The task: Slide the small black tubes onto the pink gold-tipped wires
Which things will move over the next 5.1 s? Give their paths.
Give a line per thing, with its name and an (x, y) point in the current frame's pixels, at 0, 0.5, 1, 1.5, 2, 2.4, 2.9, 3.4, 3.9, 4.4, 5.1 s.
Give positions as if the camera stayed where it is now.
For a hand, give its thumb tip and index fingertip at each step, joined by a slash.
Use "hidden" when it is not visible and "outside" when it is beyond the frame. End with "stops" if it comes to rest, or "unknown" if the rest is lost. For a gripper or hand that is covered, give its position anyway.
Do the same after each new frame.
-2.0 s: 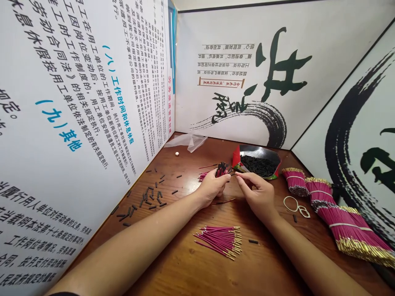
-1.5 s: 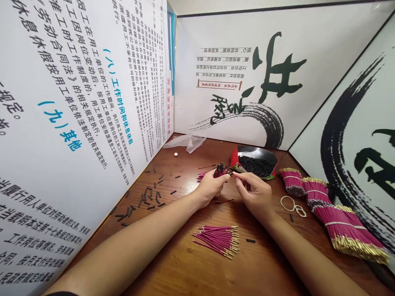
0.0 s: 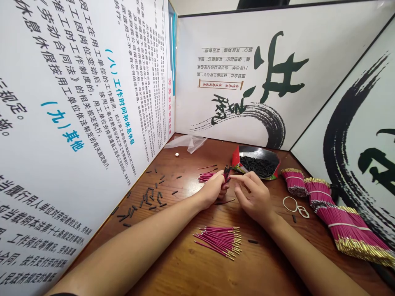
left hand: (229, 180)/(227, 179) (228, 183)/(226, 179) (233, 178)/(227, 178) (230, 182)/(226, 179) (232, 181)/(227, 179) (233, 183)/(229, 180) (233, 185)/(231, 181) (233, 185)/(234, 181) (233, 186)/(236, 184) (231, 186)/(230, 184) (230, 186)/(227, 181)
right hand: (237, 184)/(229, 177) (238, 183)/(230, 178) (239, 184)/(230, 178) (239, 183)/(232, 179) (241, 182)/(234, 182) (234, 184)/(232, 183) (236, 183)/(234, 184) (236, 183)/(234, 185) (236, 184)/(232, 179) (234, 186)/(230, 184) (234, 184)/(234, 184)

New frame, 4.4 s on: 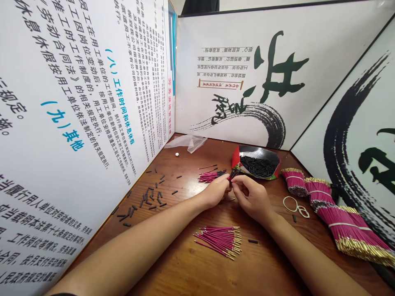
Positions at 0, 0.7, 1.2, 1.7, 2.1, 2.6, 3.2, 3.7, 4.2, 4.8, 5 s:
bunch of pink wires with black tubes: (230, 178) (228, 174) (229, 176) (228, 176) (228, 176) (229, 176) (229, 175) (221, 166) (209, 157) (213, 170) (213, 172)
left hand: (231, 186)/(230, 184) (230, 186)/(227, 181) (230, 188)/(230, 183) (230, 185)/(227, 182) (230, 186)/(227, 182) (229, 184)/(227, 183) (229, 186)/(229, 184) (221, 173)/(221, 174) (207, 163)/(209, 163) (210, 171)/(209, 170) (210, 170)/(208, 171)
right hand: (234, 186)/(230, 184) (234, 183)/(234, 184) (235, 185)/(233, 186) (239, 181)/(237, 180) (235, 183)/(235, 183) (235, 184)/(233, 184) (241, 180)/(238, 181) (246, 177)/(243, 178) stops

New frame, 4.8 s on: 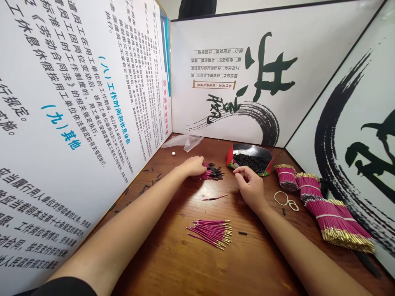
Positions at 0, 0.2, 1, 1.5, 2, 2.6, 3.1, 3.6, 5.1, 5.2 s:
single pink gold-tipped wire: (215, 198) (215, 198) (220, 198) (226, 182) (228, 180) (226, 179) stops
left hand: (204, 168)/(203, 167) (204, 167)/(203, 169) (212, 200)/(211, 203) (226, 184)/(224, 185) (227, 183)/(228, 182) (228, 180)/(227, 179) (226, 179)/(226, 182) (226, 180)/(228, 182) (224, 181)/(224, 181) (224, 181)/(224, 182)
right hand: (236, 174)/(234, 175) (236, 174)/(234, 175) (235, 175)/(232, 176) (230, 173)/(234, 189) (231, 175)/(235, 187) (228, 175)/(228, 182) (232, 173)/(230, 180) (232, 174)/(230, 180) (232, 172)/(230, 180) (233, 172)/(231, 180)

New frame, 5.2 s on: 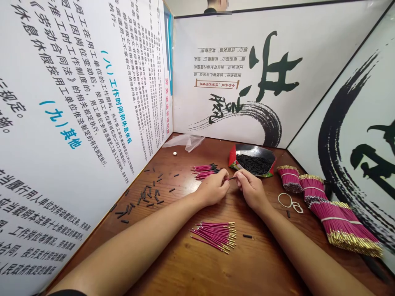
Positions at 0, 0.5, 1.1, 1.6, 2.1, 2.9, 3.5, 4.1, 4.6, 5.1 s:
single pink gold-tipped wire: (230, 179) (223, 173) (214, 174) hidden hidden hidden hidden hidden hidden hidden
bunch of pink gold-tipped wires: (215, 234) (215, 234) (215, 234) (215, 234) (227, 240) (229, 217) hidden hidden hidden hidden
left hand: (228, 182)/(228, 183) (221, 173)/(221, 176) (211, 175)/(211, 176) (219, 236)/(220, 238) (216, 250)/(221, 244) (231, 225)/(223, 225) (222, 249)/(226, 243) (226, 256)/(232, 245) (222, 266)/(234, 249) (229, 257)/(234, 244)

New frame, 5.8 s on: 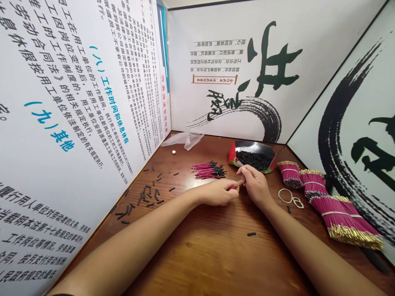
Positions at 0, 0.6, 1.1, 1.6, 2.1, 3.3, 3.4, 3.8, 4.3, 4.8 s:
bunch of pink gold-tipped wires: (231, 187) (228, 182) (227, 179) (227, 174) (226, 173) (226, 172) (226, 171) stops
left hand: (237, 196)/(234, 196) (242, 186)/(234, 191) (242, 179)/(232, 188) (231, 182)/(230, 180) (232, 179)/(231, 177) (231, 181)/(231, 177) (231, 180)/(229, 176) stops
right hand: (242, 167)/(238, 175) (241, 168)/(238, 176) (242, 168)/(239, 176) (249, 160)/(246, 159) (247, 162)/(245, 161) (251, 159)/(249, 160) (251, 158)/(248, 158) (239, 171)/(237, 170) stops

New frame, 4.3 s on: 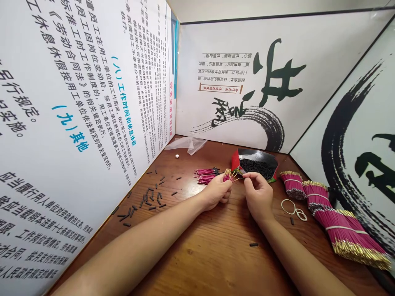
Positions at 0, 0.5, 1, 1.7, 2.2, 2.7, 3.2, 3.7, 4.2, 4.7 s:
left hand: (236, 186)/(230, 182) (236, 186)/(230, 181) (235, 184)/(230, 181) (235, 182)/(228, 180) (233, 182)/(227, 180) (234, 183)/(227, 180) (229, 180)/(228, 181) (232, 181)/(227, 180) (237, 185)/(233, 182) (237, 186)/(233, 183)
right hand: (245, 178)/(242, 177) (245, 178)/(242, 177) (239, 178)/(238, 175) (233, 178)/(236, 176) (250, 176)/(247, 173) (249, 181)/(246, 179) (251, 174)/(247, 172) (244, 176)/(238, 174) (245, 173)/(240, 170) (241, 174)/(240, 171)

